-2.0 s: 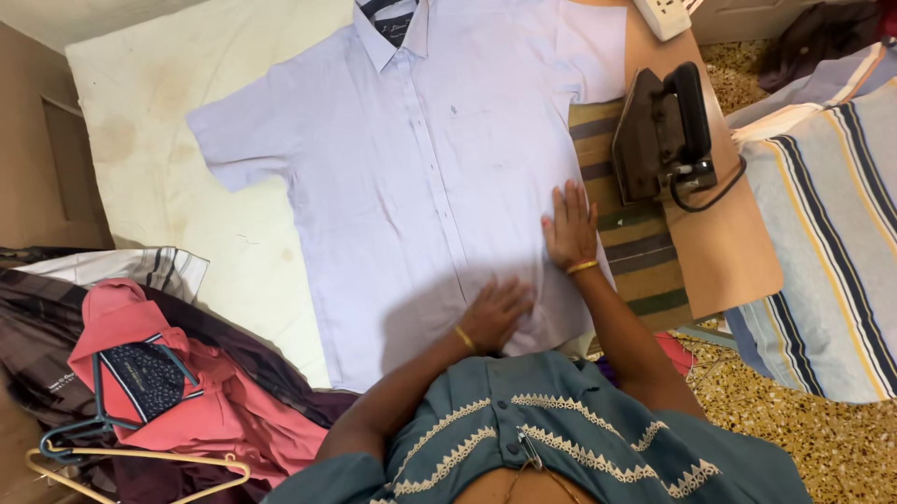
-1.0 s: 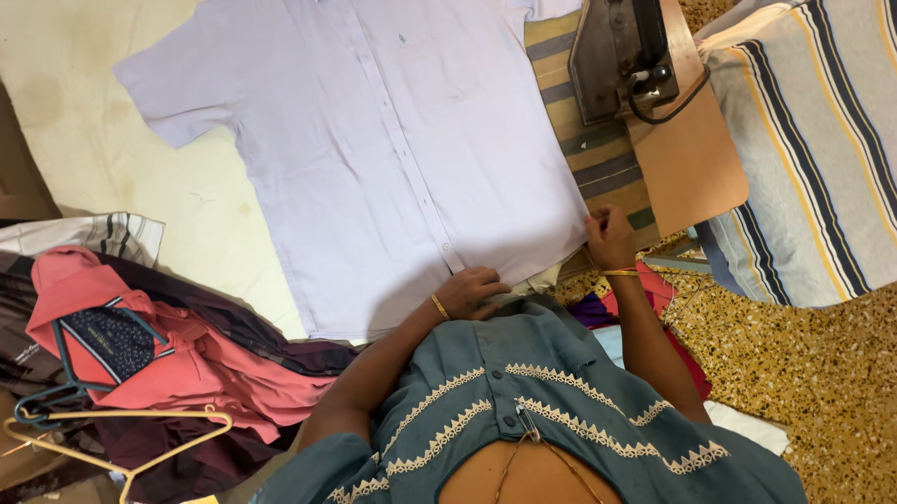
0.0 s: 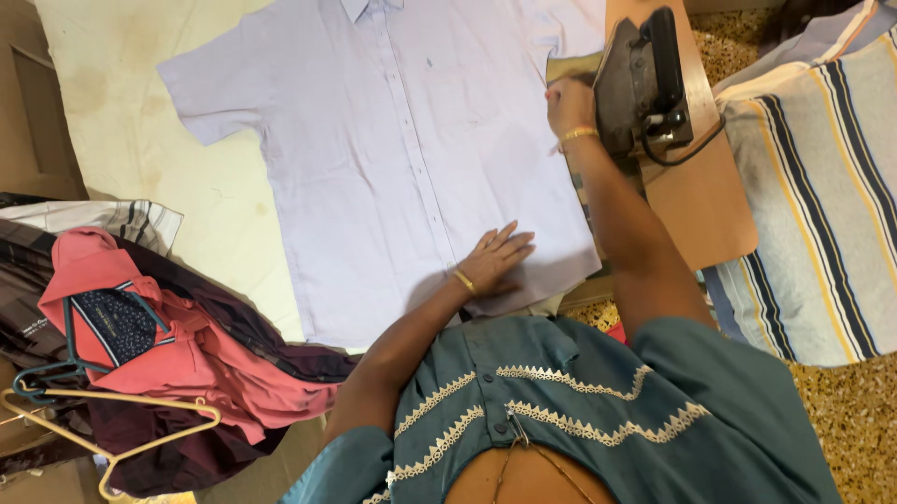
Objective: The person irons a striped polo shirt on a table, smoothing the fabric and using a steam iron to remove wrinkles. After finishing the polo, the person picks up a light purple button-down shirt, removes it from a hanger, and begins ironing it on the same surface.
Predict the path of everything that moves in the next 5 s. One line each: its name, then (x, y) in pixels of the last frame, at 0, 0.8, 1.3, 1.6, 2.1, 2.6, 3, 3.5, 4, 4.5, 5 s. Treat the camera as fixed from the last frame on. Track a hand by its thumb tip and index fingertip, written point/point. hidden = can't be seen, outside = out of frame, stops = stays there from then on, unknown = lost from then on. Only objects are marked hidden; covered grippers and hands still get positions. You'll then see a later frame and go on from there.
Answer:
black-handled metal iron: (641, 90) (641, 90) (641, 90) (641, 90) (641, 90) (641, 90) (641, 90) (626, 100) (615, 107) (535, 186) (474, 233)
light purple button-down shirt: (418, 157) (418, 154) (409, 168) (411, 168) (406, 182) (408, 170) (393, 150) stops
left hand: (519, 285)/(531, 247) (514, 299)/(531, 258) (505, 276)/(514, 260) (402, 270)/(402, 262) (446, 346)/(442, 322) (453, 329)/(455, 314) (441, 290)/(437, 280) (431, 245)/(419, 214) (443, 257)/(434, 222) (434, 252)/(417, 217) (428, 262)/(411, 229)
right hand: (551, 89)/(549, 93) (550, 61)/(561, 38) (543, 233)/(552, 206) (516, 258)/(512, 247) (474, 312)/(475, 307) (481, 304)/(479, 295) (562, 247)/(564, 248) (635, 77)/(672, 52) (620, 72)/(633, 68) (515, 188)/(527, 165) (450, 233)/(461, 212)

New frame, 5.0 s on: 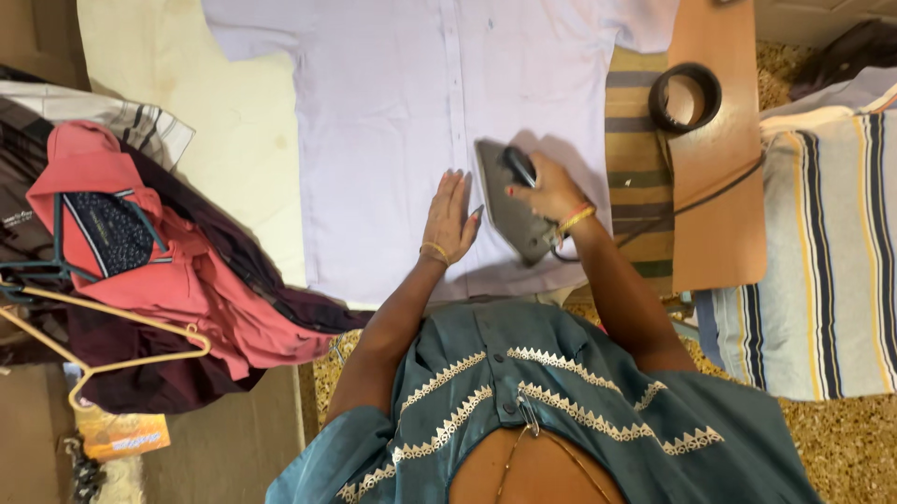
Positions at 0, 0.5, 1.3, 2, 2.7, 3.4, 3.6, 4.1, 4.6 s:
black-handled metal iron: (516, 199) (513, 172) (557, 184) (588, 184) (576, 177) (535, 198) (505, 207) (499, 192) (523, 198)
left hand: (471, 216)/(463, 178) (454, 235)/(464, 215) (457, 239)/(474, 229) (458, 239)/(476, 226) (459, 208)/(443, 176) (435, 212)/(415, 178) (429, 210)/(409, 179) (428, 210)/(409, 183) (422, 210)/(415, 186)
right hand: (507, 191)/(521, 172) (506, 154)/(530, 136) (558, 166)/(584, 153) (598, 166)/(626, 154) (584, 160)/(612, 144) (538, 199)/(547, 176) (499, 207)/(502, 182) (500, 191)/(493, 168) (523, 197)/(523, 176)

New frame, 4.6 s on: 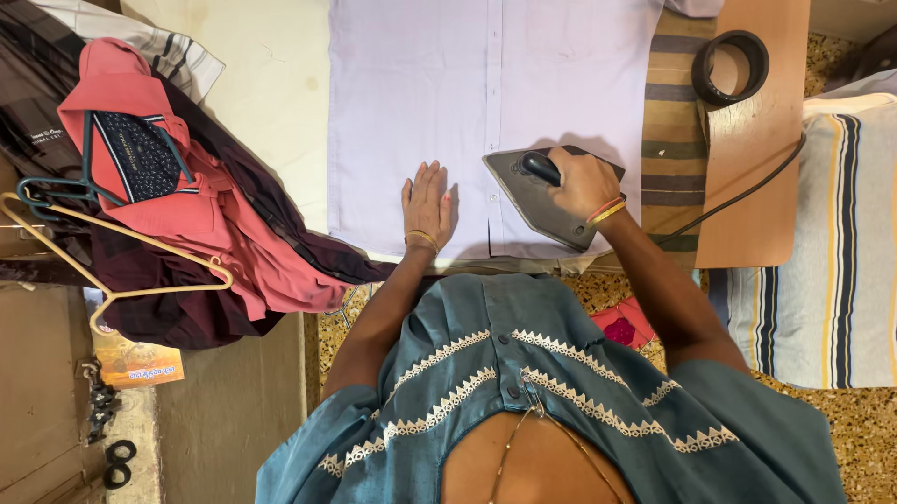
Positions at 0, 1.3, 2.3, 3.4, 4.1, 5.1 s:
black-handled metal iron: (548, 190) (586, 190) (539, 140) (552, 114) (548, 95) (609, 92)
left hand: (447, 196)/(441, 170) (496, 253)/(508, 225) (492, 247)/(505, 226) (501, 230)/(506, 188) (502, 224)/(505, 186) (508, 183)/(507, 142)
right hand: (552, 189)/(554, 167) (597, 183)/(593, 164) (545, 131)/(534, 105) (554, 104)/(555, 77) (549, 77)/(544, 52) (614, 76)/(626, 53)

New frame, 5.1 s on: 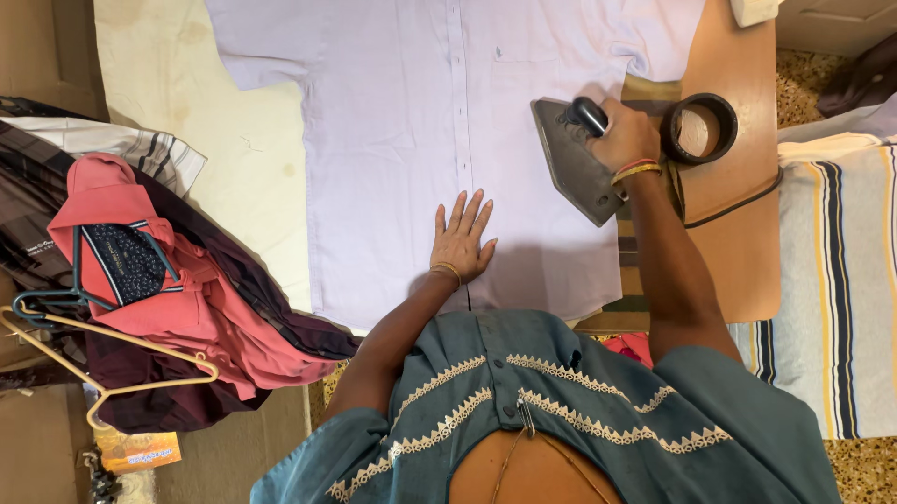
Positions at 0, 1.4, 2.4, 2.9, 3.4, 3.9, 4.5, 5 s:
black-handled metal iron: (583, 154) (557, 135) (522, 114) (558, 131) (565, 88) (535, 71) (531, 50) (523, 71)
left hand: (493, 243)/(489, 204) (491, 242)/(489, 204) (488, 241)/(487, 205) (514, 207)/(510, 169) (513, 208)/(508, 168) (513, 210)/(509, 168) (511, 202)/(504, 166) (509, 203)/(503, 167)
right hand: (586, 140)/(596, 118) (562, 115)/(570, 95) (526, 94)/(520, 65) (568, 118)/(566, 97) (556, 74)/(569, 45) (530, 46)/(542, 27) (523, 23)/outside (513, 56)/(530, 24)

